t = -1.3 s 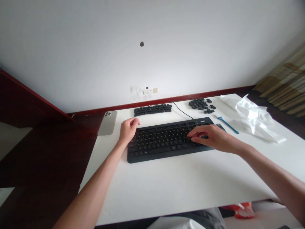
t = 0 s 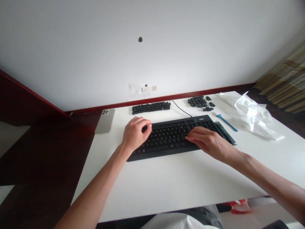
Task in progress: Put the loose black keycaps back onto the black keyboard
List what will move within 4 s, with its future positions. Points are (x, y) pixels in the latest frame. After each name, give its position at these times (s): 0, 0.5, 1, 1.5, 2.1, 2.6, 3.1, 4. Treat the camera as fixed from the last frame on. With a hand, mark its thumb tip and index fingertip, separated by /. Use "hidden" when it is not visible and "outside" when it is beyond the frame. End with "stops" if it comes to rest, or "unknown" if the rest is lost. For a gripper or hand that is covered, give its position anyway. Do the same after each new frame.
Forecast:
left hand: (151, 125)/(153, 126) (185, 157)/(188, 142) (182, 153)/(190, 142) (182, 153)/(189, 143) (182, 153)/(190, 142) (181, 152)/(183, 135) (183, 155)/(192, 138) (182, 152)/(187, 133)
right hand: (191, 139)/(185, 141) (193, 147)/(186, 140) (192, 150)/(186, 140) (191, 149)/(187, 137) (193, 144)/(192, 136) (195, 142)/(193, 135) (194, 143)/(189, 137) (194, 143)/(188, 136)

